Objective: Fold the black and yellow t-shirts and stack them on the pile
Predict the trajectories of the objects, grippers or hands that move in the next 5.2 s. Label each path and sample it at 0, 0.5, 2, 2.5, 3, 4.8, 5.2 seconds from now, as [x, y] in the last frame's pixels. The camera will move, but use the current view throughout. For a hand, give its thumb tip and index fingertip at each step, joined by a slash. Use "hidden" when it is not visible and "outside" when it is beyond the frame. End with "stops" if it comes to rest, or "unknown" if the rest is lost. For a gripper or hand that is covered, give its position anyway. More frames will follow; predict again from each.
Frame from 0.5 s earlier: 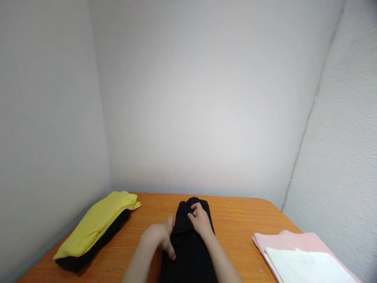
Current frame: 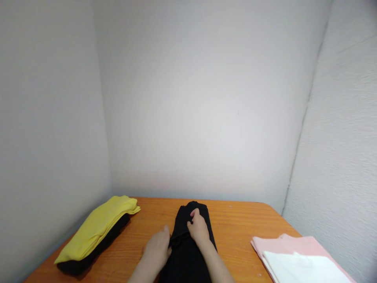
black t-shirt: [190, 248] [190, 248] [194, 257] [192, 257] [195, 266] outside outside
left hand: [166, 251]/[168, 231] [169, 248]/[164, 238] [166, 271]/[178, 247] outside/[182, 248] outside/[180, 251] unknown
right hand: [193, 224]/[192, 217] [179, 211]/[181, 205] [174, 216]/[174, 209] [172, 225]/[174, 212] [174, 226]/[177, 211] unknown

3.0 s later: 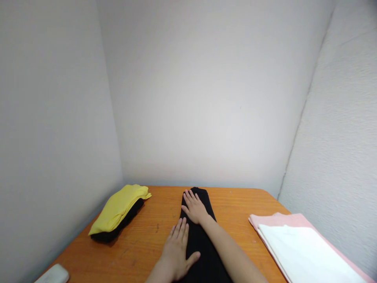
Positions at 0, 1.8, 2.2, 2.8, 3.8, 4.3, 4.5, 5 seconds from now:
black t-shirt: [201, 239] [202, 270] [202, 270] [203, 270] [205, 279] [203, 272] [203, 272] outside

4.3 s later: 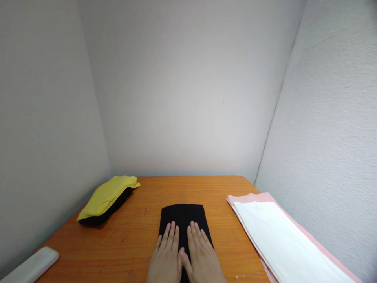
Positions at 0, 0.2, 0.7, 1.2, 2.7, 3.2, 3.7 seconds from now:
black t-shirt: [184, 239] [184, 239] [185, 246] [186, 246] [193, 245] [243, 257] [288, 247]
left hand: [179, 251]/[178, 229] [180, 251]/[178, 229] [180, 258]/[182, 234] [183, 265]/[181, 238] [188, 223]/[184, 219] [230, 210]/[220, 204] [280, 207]/[267, 199]
right hand: [182, 252]/[187, 229] [182, 256]/[189, 229] [178, 270]/[185, 235] [184, 277]/[193, 239] unknown

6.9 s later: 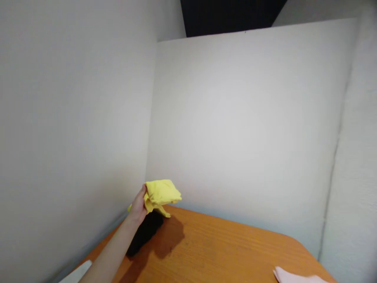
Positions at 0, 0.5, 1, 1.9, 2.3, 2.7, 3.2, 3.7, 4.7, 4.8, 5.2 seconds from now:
yellow t-shirt: [159, 194] [231, 272] [222, 271] [234, 195] [229, 245] [210, 233] [205, 252] [207, 258] [210, 252] stops
black t-shirt: [144, 233] [144, 233] [144, 233] [144, 233] [144, 233] [144, 233] [141, 229] [139, 228] [135, 228] stops
left hand: [149, 186]/[155, 186] [208, 259]/[210, 251] unknown

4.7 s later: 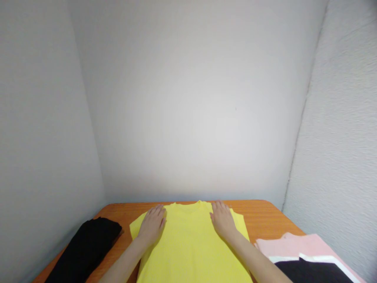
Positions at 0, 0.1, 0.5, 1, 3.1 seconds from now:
yellow t-shirt: [190, 247] [189, 246] [188, 247] [192, 272] outside
left hand: [163, 217]/[164, 210] [169, 224]/[169, 214] [170, 226]/[168, 214] [176, 239]/[174, 221] outside
right hand: [213, 214]/[213, 206] [203, 221]/[206, 209] [199, 225]/[205, 211] [199, 234]/[204, 217] outside

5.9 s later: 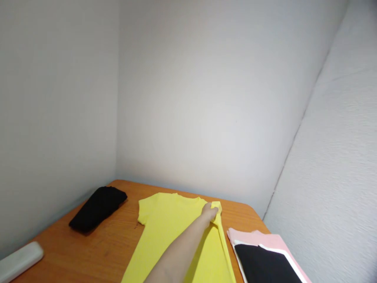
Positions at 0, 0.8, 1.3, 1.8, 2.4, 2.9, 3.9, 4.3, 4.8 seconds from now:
yellow t-shirt: [180, 240] [169, 245] [165, 244] [166, 237] [167, 212] [167, 215] [172, 220] [171, 225] [170, 227]
left hand: [218, 206]/[217, 209] [163, 204]/[168, 196] [152, 200]/[151, 199] [142, 205]/[142, 196] [160, 196]/[158, 196] [160, 195]/[158, 195] [154, 196]/[154, 197] [152, 196]/[151, 194] [150, 196]/[151, 194]

